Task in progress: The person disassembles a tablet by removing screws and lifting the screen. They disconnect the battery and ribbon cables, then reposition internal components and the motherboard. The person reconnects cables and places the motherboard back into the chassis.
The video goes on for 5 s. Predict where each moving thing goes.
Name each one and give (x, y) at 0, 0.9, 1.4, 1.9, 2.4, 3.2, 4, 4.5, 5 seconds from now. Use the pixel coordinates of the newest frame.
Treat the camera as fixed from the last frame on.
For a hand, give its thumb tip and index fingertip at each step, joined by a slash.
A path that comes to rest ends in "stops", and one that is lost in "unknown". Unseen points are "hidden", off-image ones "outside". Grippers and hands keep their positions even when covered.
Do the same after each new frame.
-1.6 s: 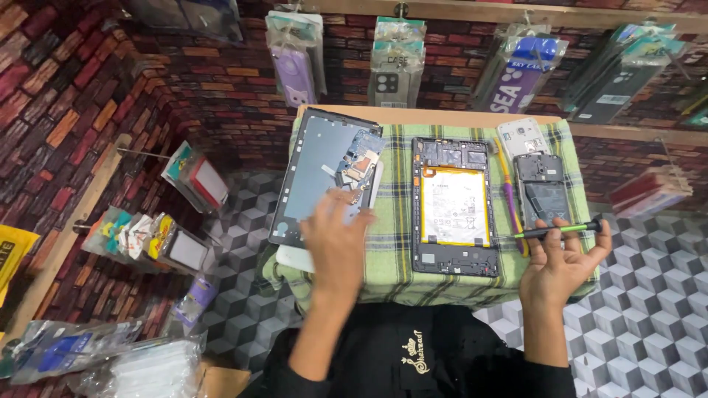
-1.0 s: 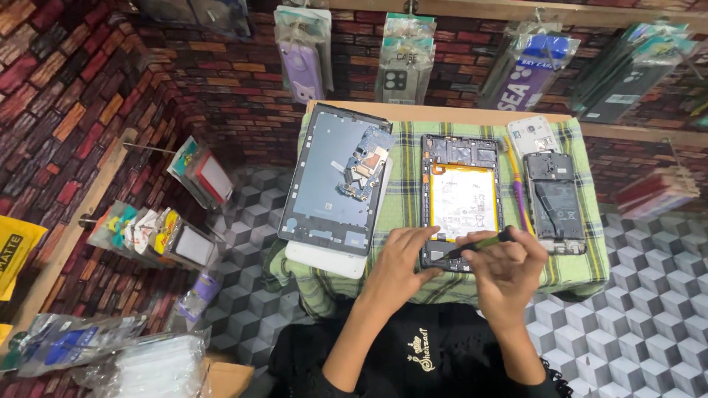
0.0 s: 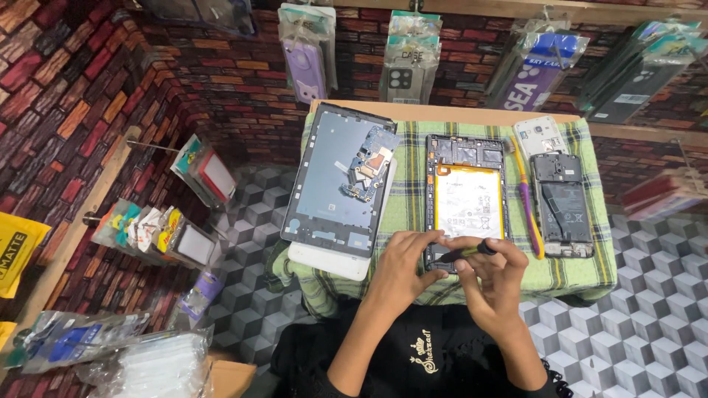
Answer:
green and black screwdriver: (467, 251) (487, 239) (540, 212) (559, 208) (548, 204) (553, 202) (539, 203) (540, 201) (546, 199)
black plastic speaker cover: (451, 263) (451, 263) (451, 263) (451, 263) (492, 236) (484, 231) (380, 158) (375, 155) (375, 155)
left hand: (447, 277)/(439, 232) (439, 261)/(441, 240) (431, 237)/(430, 234) (414, 220)/(413, 214) (479, 246)/(478, 229) (472, 230)/(484, 221) (381, 161)/(383, 154) (451, 226)/(456, 222) (477, 231)/(479, 231)
right hand: (459, 264)/(488, 240) (474, 246)/(517, 229) (525, 212)/(582, 206) (547, 211)/(597, 203) (537, 205)/(583, 195) (544, 204)/(588, 196) (528, 205)/(573, 196) (529, 203)/(575, 194) (534, 200)/(579, 192)

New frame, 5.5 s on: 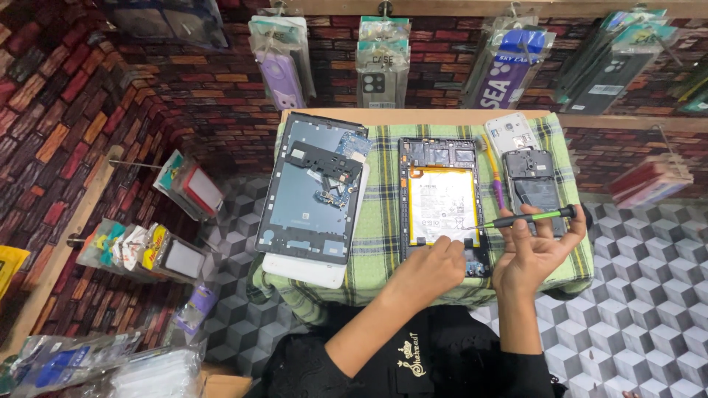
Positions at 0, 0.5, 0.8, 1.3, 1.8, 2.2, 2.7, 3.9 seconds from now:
green and black screwdriver: (532, 217) (526, 213) (525, 216) (527, 220) (523, 226) (524, 229) (516, 226) (467, 213)
small blue circuit board strip: (475, 268) (462, 261) (461, 265) (369, 194) (314, 151) (307, 147) stops
left hand: (442, 265)/(443, 265) (440, 278)/(439, 259) (442, 274)/(436, 261) (407, 258)/(404, 252) (300, 163)/(290, 156) (369, 207)/(368, 198) (427, 249)/(416, 211) (378, 174)/(383, 165)
right hand: (516, 219)/(575, 205) (511, 217)/(568, 204) (511, 219)/(567, 206) (512, 223)/(568, 210) (507, 228)/(567, 215) (505, 232)/(569, 220) (498, 227)/(558, 213) (455, 216)/(469, 212)

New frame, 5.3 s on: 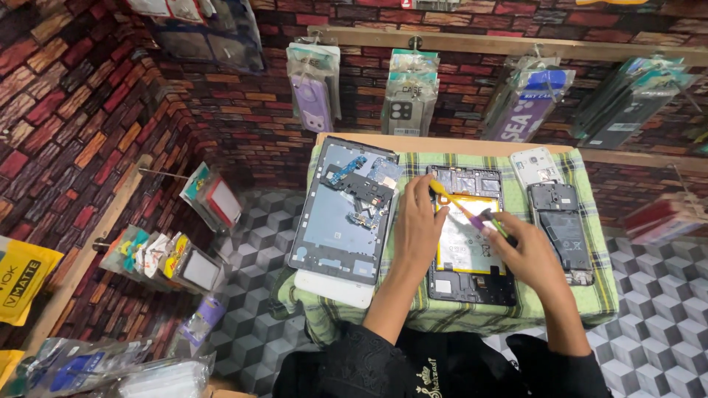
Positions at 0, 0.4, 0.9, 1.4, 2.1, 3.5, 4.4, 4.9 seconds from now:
green and black screwdriver: (499, 227) (506, 220) (518, 227) (528, 233) (546, 275) (502, 356) (537, 251) (433, 232)
yellow and purple toothbrush: (476, 221) (484, 209) (501, 213) (507, 220) (525, 258) (483, 329) (525, 226) (505, 226)
left hand: (447, 209)/(429, 177) (447, 210)/(431, 178) (449, 214)/(433, 181) (454, 214)/(439, 188) (454, 210)/(439, 185) (457, 212)/(443, 192) (452, 213)/(439, 193) (443, 215)/(438, 194)
right hand: (486, 230)/(492, 218) (493, 220)/(503, 225) (507, 229)/(516, 239) (518, 234)/(528, 234) (534, 270)/(547, 282) (492, 356)/(498, 343) (529, 246)/(537, 239) (429, 237)/(422, 219)

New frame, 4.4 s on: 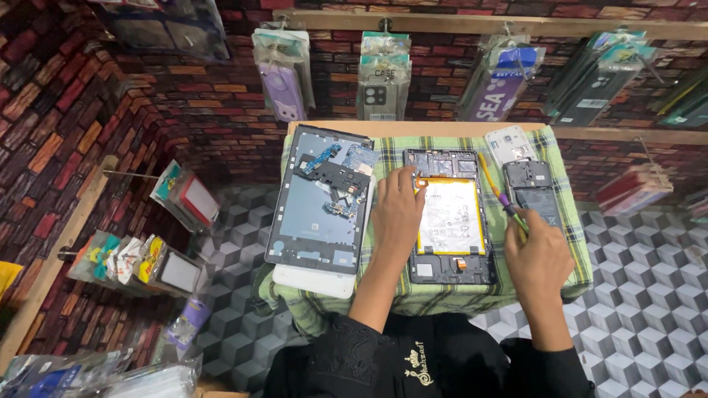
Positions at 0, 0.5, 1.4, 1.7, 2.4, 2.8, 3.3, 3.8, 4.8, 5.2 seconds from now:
green and black screwdriver: (520, 227) (406, 212) (340, 194) (357, 171) (434, 160) (504, 160) (500, 166) (497, 181) (487, 175) (478, 146)
yellow and purple toothbrush: (506, 201) (475, 192) stops
black plastic speaker cover: (335, 177) (335, 177) (335, 177) (332, 164) (357, 184) stops
blue motherboard with copper shield: (346, 197) (346, 197) (340, 182) (340, 180) (418, 157) (452, 164) (454, 179) (459, 178) (446, 159) (439, 155)
left hand: (427, 190)/(411, 170) (416, 193)/(409, 169) (409, 189)/(397, 166) (407, 190)/(403, 178) (410, 185)/(399, 169) (412, 187)/(402, 170) (416, 186)/(406, 166) (419, 182)/(409, 166) (433, 184)/(429, 176) (410, 177)/(409, 165)
right hand: (511, 221)/(520, 214) (402, 219)/(393, 199) (342, 202)/(341, 187) (356, 180)/(353, 164) (448, 159)/(437, 149) (490, 159)/(497, 153) (485, 163)/(482, 152) (490, 166)/(489, 151) (466, 169)/(468, 155) (468, 142)/(463, 134)

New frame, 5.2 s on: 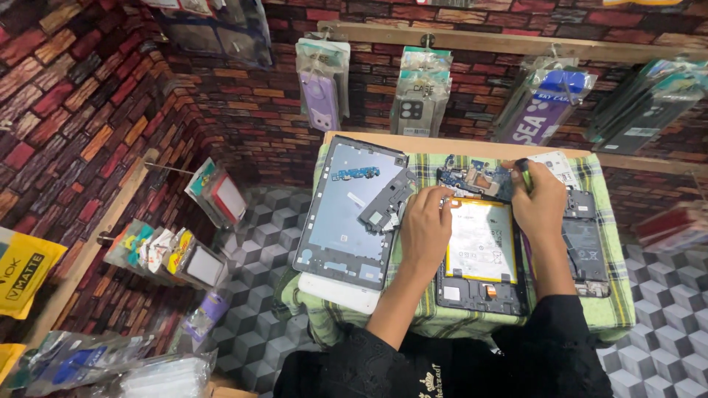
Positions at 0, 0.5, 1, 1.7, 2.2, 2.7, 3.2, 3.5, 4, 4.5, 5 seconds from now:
green and black screwdriver: (527, 177) (508, 186) (503, 181) (544, 192) (550, 194) (521, 196) (519, 197) (513, 196) (499, 195) (508, 190) (511, 189)
left hand: (448, 204)/(447, 192) (447, 205)/(448, 193) (448, 205)/(447, 189) (446, 204)/(443, 186) (448, 204)/(444, 188) (450, 204)/(448, 189) (447, 205)/(448, 182) (450, 207)/(451, 178) (461, 210)/(449, 178) (459, 211)/(445, 179) (461, 212)/(442, 177)
right hand: (515, 172)/(510, 162) (492, 184)/(493, 170) (494, 184)/(489, 165) (516, 211)/(532, 191) (535, 201)/(551, 184) (508, 199)/(523, 189) (509, 199)/(519, 180) (502, 200)/(517, 176) (494, 194)/(495, 186) (514, 202)/(509, 171) (522, 204)/(517, 165)

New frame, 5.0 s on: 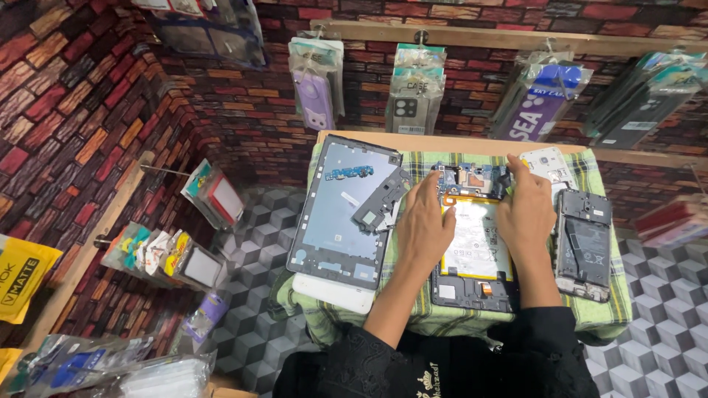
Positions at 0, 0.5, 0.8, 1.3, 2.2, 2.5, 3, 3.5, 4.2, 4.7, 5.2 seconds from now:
green and black screwdriver: (503, 185) (506, 185) (511, 183) (508, 185) (501, 190) (498, 189) (496, 191) (497, 192) (487, 196) (486, 199) (476, 204)
left hand: (452, 209)/(432, 174) (458, 214)/(436, 171) (464, 214)/(443, 170) (462, 213)/(444, 173) (460, 210)/(447, 189) (457, 211)/(445, 188) (469, 219)/(447, 188) (475, 223)/(448, 181) (466, 216)/(445, 180) stops
right hand: (515, 199)/(510, 159) (515, 200)/(510, 157) (518, 195)/(517, 151) (517, 197)/(520, 153) (511, 201)/(503, 174) (511, 202)/(501, 175) (508, 204)/(500, 177) (509, 205)/(503, 178) (499, 203)/(481, 188) (500, 206)/(479, 188) (491, 210)/(475, 198)

